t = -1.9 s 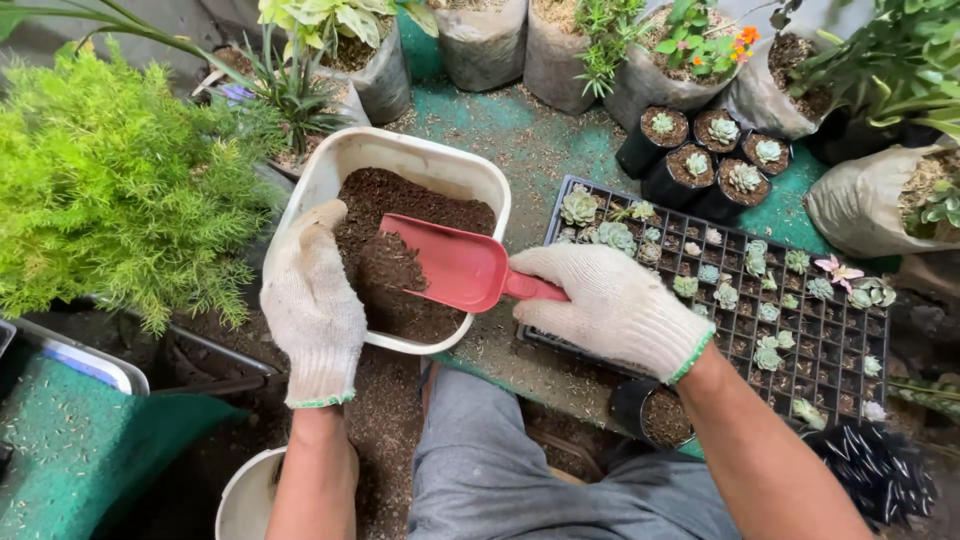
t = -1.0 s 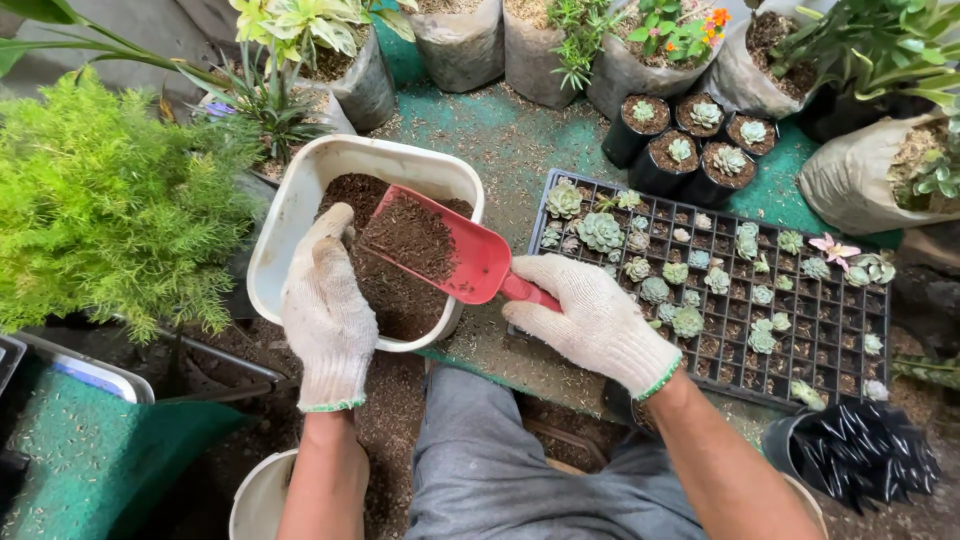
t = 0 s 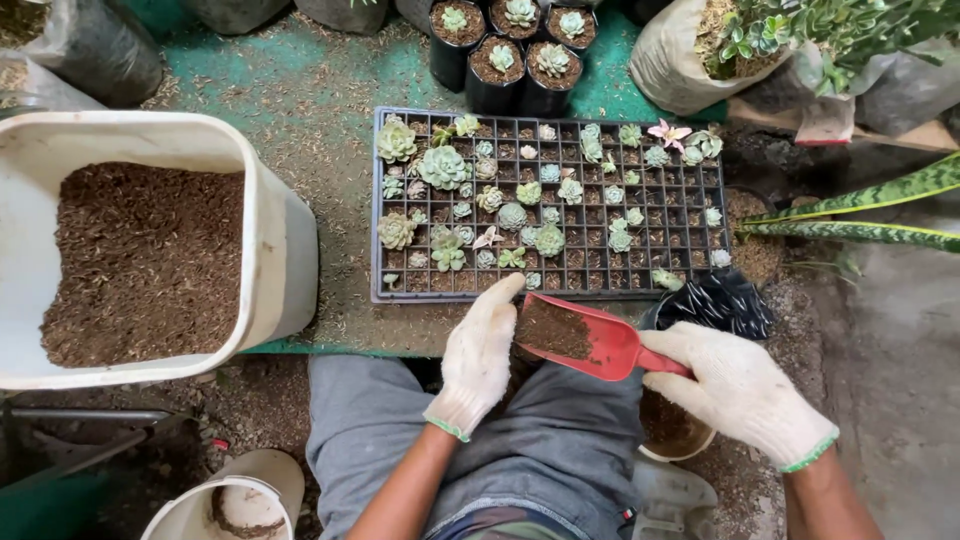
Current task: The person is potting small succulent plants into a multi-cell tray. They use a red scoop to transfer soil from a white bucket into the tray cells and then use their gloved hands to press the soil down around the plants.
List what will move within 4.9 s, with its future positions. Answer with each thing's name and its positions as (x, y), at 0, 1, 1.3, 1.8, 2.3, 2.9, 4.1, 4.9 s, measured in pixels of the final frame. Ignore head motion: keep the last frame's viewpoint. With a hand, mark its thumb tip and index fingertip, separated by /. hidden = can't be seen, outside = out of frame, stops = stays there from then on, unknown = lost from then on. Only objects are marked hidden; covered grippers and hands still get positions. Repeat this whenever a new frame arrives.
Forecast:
red plastic scoop: (600, 343) (619, 343) (608, 343) (621, 339) (292, 236) (203, 281) stops
small black plastic grow bag of soil: (528, 342) (530, 335) (534, 336) (526, 334) (500, 358) (531, 327) stops
left hand: (508, 312)/(519, 283) (506, 310)/(520, 283) (508, 312)/(518, 284) (504, 316)/(505, 287) (444, 335)/(450, 317) (520, 342)/(488, 299) (520, 307)/(516, 305) (513, 310)/(514, 298)
right hand: (659, 382)/(638, 345) (678, 374)/(682, 347) (672, 378)/(665, 339) (682, 380)/(696, 352) (353, 343)/(301, 258) (568, 321)/(574, 293) (538, 314)/(537, 299) (524, 313)/(536, 307)

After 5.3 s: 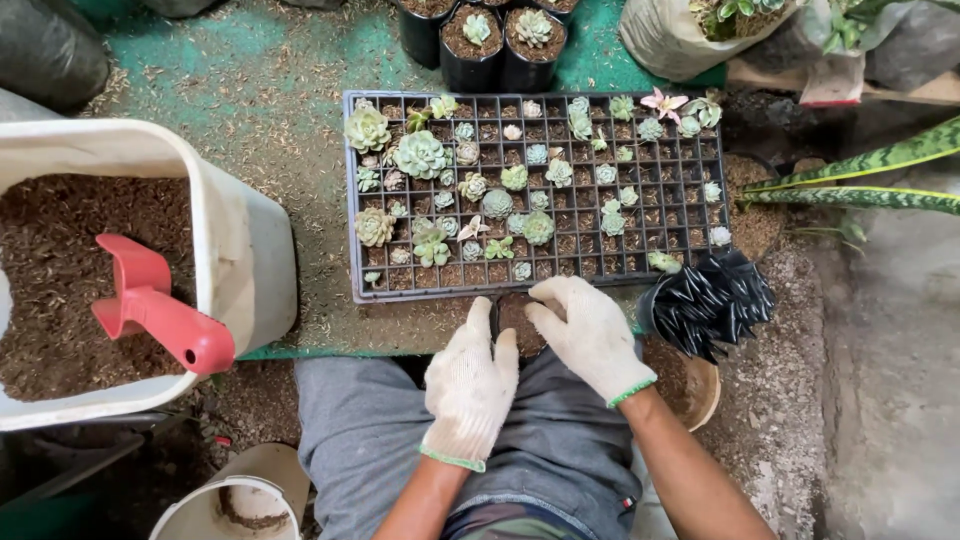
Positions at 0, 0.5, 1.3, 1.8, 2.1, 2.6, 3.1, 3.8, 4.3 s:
small black plastic grow bag of soil: (518, 322) (517, 331) (519, 331) (517, 338) (521, 338) (524, 334) (523, 334) (526, 341) (522, 329)
left hand: (505, 333)/(484, 304) (491, 311)/(499, 298) (503, 306)/(500, 294) (492, 327)/(493, 308) (502, 319)/(499, 310) (505, 316)/(498, 319) (504, 312)/(499, 309) (504, 320)/(503, 315) (497, 318)/(495, 311)
right hand: (533, 312)/(532, 301) (536, 322)/(536, 309) (505, 310)/(509, 293) (522, 307)/(518, 305) (541, 321)/(541, 318) (522, 317)/(515, 301) (522, 312)/(515, 297) (520, 321)/(518, 301) (540, 314)/(544, 307)

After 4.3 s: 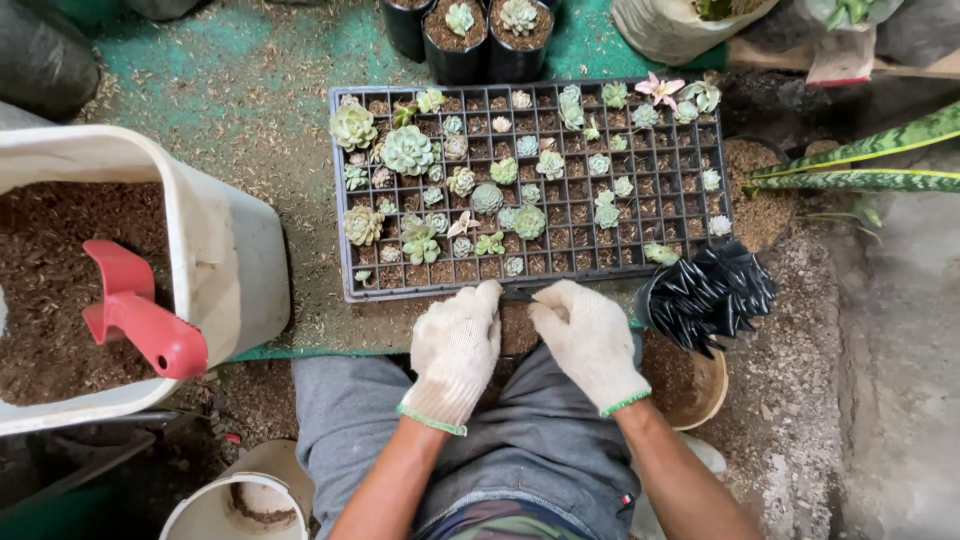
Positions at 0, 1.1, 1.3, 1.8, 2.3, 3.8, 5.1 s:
left hand: (489, 315)/(487, 307) (490, 310)/(490, 300) (486, 319)/(485, 307) (495, 309)/(485, 305) (484, 308)/(480, 306) (499, 340)/(474, 300) (478, 333)/(473, 296)
right hand: (532, 311)/(537, 302) (507, 305)/(498, 290) (503, 303)/(497, 288) (526, 306)/(525, 291) (503, 303)/(490, 292) (522, 329)/(539, 323) (495, 327)/(502, 297)

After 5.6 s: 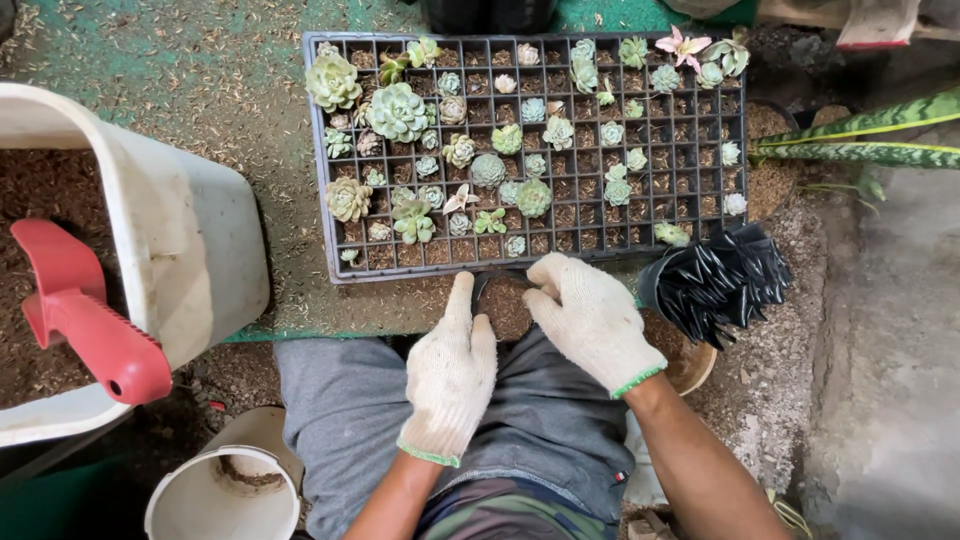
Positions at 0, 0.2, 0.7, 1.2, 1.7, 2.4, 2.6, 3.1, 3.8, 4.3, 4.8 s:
small black plastic grow bag of soil: (504, 306) (506, 305) (506, 306) (509, 307) (500, 310) (513, 313) (510, 313) (508, 310) (502, 306) (502, 313) (496, 326)
left hand: (480, 323)/(465, 278) (482, 324)/(467, 277) (489, 330)/(475, 281) (483, 287)/(483, 277) (485, 330)/(459, 285) (499, 284)/(495, 284) (495, 289)/(493, 284) (495, 276)/(499, 278) (489, 306)/(471, 274) (478, 307)/(479, 279) (463, 308)/(461, 288)
right hand: (527, 297)/(533, 279) (512, 335)/(529, 270) (506, 329)/(520, 267) (534, 298)/(536, 293) (524, 313)/(532, 269) (509, 302)/(519, 281) (508, 301)/(514, 283) (499, 292)/(507, 265) (512, 315)/(526, 290) (522, 317)/(528, 299) (534, 312)/(524, 296)

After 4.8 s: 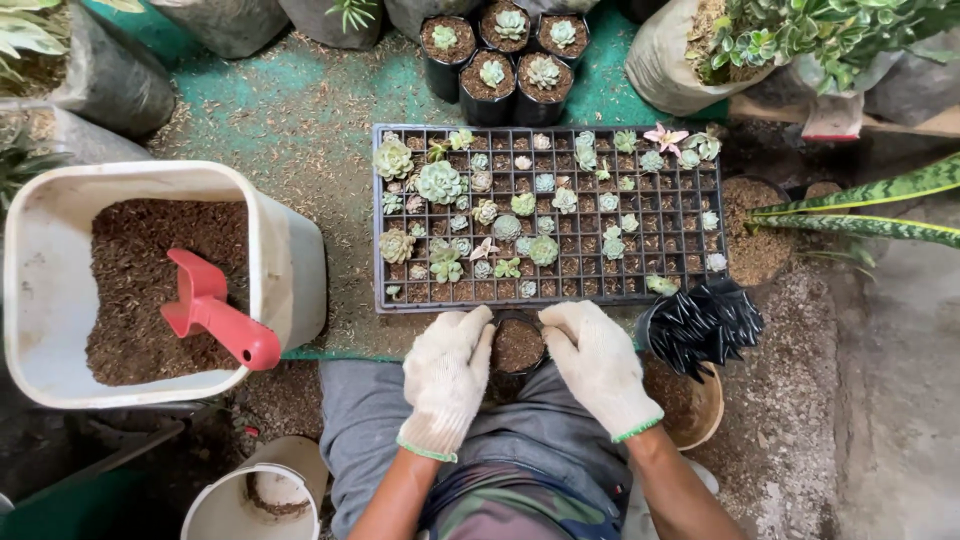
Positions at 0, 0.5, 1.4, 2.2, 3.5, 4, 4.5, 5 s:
red plastic scoop: (213, 310) (213, 310) (125, 250) (138, 330) (586, 348) (580, 358) (587, 357) (572, 357)
small black plastic grow bag of soil: (516, 345) (468, 356) (468, 356) (468, 356) (496, 345) (512, 346) stops
left hand: (489, 326)/(489, 311) (411, 359)/(399, 340) (68, 305)/(66, 282) (24, 316)/(18, 290) (447, 336)/(457, 307) (467, 342)/(480, 307) (476, 347)/(481, 312) (475, 345)/(478, 312)
right hand: (548, 333)/(541, 320) (468, 347)/(468, 308) (151, 239)/(180, 234) (159, 304)/(171, 315) (638, 391)/(614, 348) (624, 392)/(613, 355) (639, 397)/(637, 356) (632, 395)/(622, 352)

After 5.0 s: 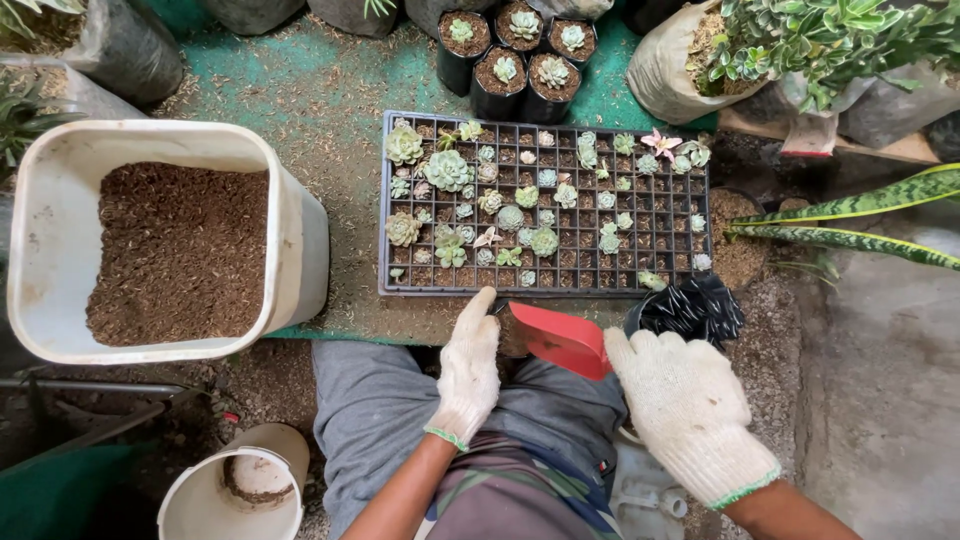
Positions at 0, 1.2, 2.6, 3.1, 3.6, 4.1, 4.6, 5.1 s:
red plastic scoop: (576, 342) (156, 219) (346, 236) (593, 330) (580, 339) (580, 338) (579, 315) (254, 236)
small black plastic grow bag of soil: (514, 330) hidden (446, 327) (501, 318) (513, 322) (515, 325) (495, 319) hidden
left hand: (486, 326)/(488, 296) (5, 249)/outside (129, 267)/(168, 183) (464, 292)/(484, 275) (485, 298)/(501, 285) (491, 303)/(489, 281) (487, 313)/(474, 266) outside
right hand: (634, 376)/(626, 336) (243, 228)/(230, 207) (396, 279)/(388, 242) (638, 374)/(625, 339) (616, 372)/(629, 344) (634, 403)/(633, 341) (632, 369)/(615, 315) (321, 269)/(302, 207)

